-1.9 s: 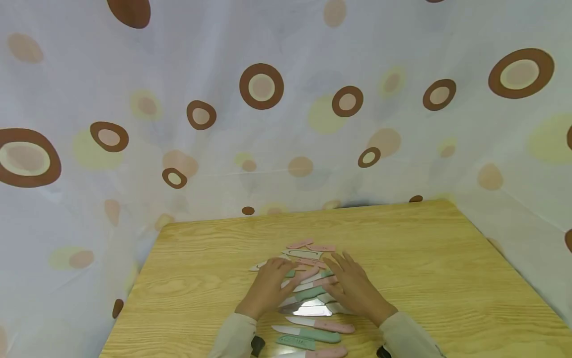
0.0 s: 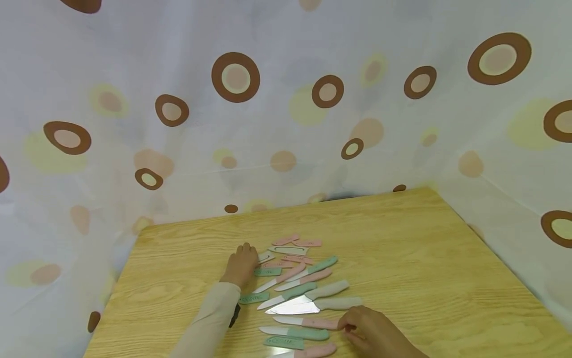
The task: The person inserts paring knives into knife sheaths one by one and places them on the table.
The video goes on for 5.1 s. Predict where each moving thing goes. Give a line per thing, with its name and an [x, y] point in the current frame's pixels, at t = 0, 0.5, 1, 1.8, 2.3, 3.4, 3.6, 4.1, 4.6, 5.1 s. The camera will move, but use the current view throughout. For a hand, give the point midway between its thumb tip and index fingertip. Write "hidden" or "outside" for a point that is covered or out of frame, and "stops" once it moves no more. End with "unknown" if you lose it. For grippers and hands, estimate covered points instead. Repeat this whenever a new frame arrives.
white knife sheath: [259, 259] [257, 249] [262, 244] [265, 261] [259, 262] [259, 266] [259, 266] [263, 272] [263, 273] [265, 280]
white-handled steel knife: [315, 304] [315, 304] [315, 304] [315, 305] [318, 304] [329, 265] [330, 265] stops
left hand: [264, 259] [261, 247] [269, 242] [271, 254] [269, 255] [269, 256] [269, 258] [272, 263] [273, 262] [278, 270]
right hand: [347, 328] [345, 330] [345, 304] [338, 302] [341, 297] [350, 266] [351, 266] [355, 265] stops

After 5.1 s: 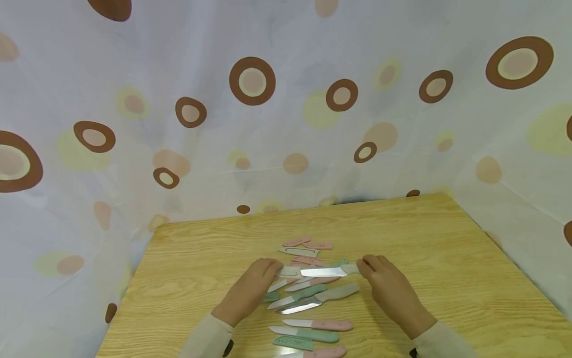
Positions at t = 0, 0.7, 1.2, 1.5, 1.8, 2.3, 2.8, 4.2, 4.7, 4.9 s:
white knife sheath: [285, 271] [301, 275] [302, 281] [305, 289] [311, 277] [362, 254] [364, 257] stops
white-handled steel knife: [342, 271] [324, 276] [325, 281] [326, 293] [339, 286] [378, 273] [377, 279] stops
left hand: [289, 270] [312, 273] [315, 271] [306, 285] [294, 275] [275, 283] [272, 279] [299, 238] [304, 243] [303, 242]
right hand: [367, 268] [348, 275] [344, 280] [344, 293] [356, 288] [387, 282] [384, 290] [358, 304] [351, 318] [351, 319]

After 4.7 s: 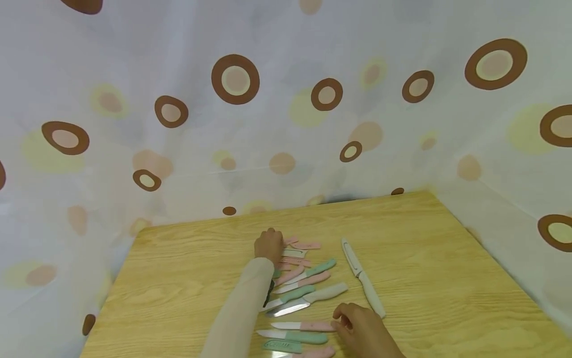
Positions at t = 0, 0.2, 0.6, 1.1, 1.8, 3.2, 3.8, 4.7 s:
pink knife sheath: [287, 241] [287, 241] [288, 240] [281, 234] [264, 260] [262, 272] stops
pink-handled paring knife: [281, 279] [281, 279] [281, 279] [281, 279] [281, 279] [281, 279] [276, 281] [275, 262]
left hand: [291, 243] [291, 243] [285, 242] [284, 235] [268, 260] [264, 273] stops
right hand: [338, 318] [338, 320] [337, 323] [336, 306] [312, 273] [290, 276] [289, 275] [294, 259]

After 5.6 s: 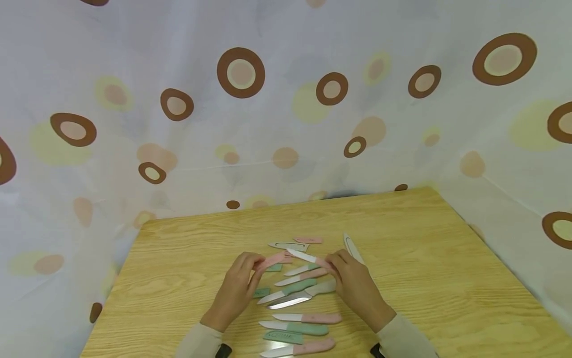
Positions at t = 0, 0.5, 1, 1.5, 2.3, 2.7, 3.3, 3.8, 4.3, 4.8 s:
pink knife sheath: [271, 261] [269, 261] [272, 262] [278, 265] [285, 269] [287, 281] [353, 246] [366, 250] stops
pink-handled paring knife: [316, 260] [313, 265] [313, 262] [305, 265] [302, 270] [304, 282] [366, 260] [377, 266] stops
left hand: [272, 262] [271, 262] [272, 262] [279, 264] [285, 267] [289, 275] [277, 275] [281, 277] [283, 278] [290, 255]
right hand: [332, 262] [330, 265] [335, 261] [327, 262] [319, 265] [322, 277] [373, 262] [383, 271] [384, 273] [371, 284]

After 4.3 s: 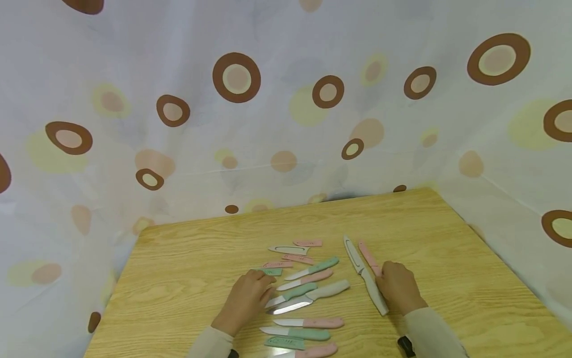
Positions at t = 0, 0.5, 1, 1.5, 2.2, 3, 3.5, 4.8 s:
pink knife sheath: [308, 243] [308, 243] [308, 243] [308, 243] [308, 243] [316, 241] [302, 244] [270, 293]
left hand: [282, 282] [290, 259] [307, 234] [317, 239] [319, 245] [320, 247] [310, 244] [278, 294]
right hand: [384, 275] [372, 286] [360, 309] [353, 316] [352, 324] [347, 334] [350, 327] [323, 274]

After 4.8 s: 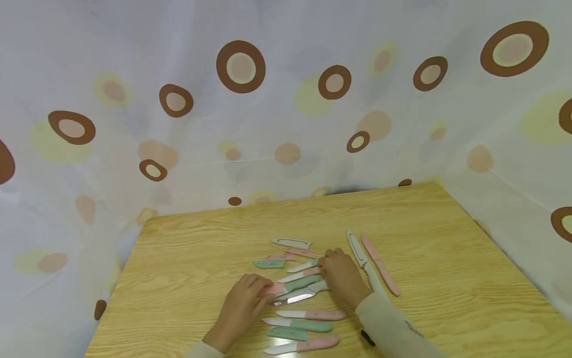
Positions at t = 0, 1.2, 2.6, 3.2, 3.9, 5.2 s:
pink knife sheath: [273, 288] [273, 291] [281, 281] [283, 283] [298, 289] [387, 242]
pink-handled paring knife: [307, 272] [306, 273] [323, 283] [323, 283] [314, 289] [397, 261]
left hand: [281, 287] [281, 287] [288, 279] [291, 282] [302, 286] [290, 251]
right hand: [325, 268] [325, 264] [348, 281] [347, 279] [336, 285] [406, 275]

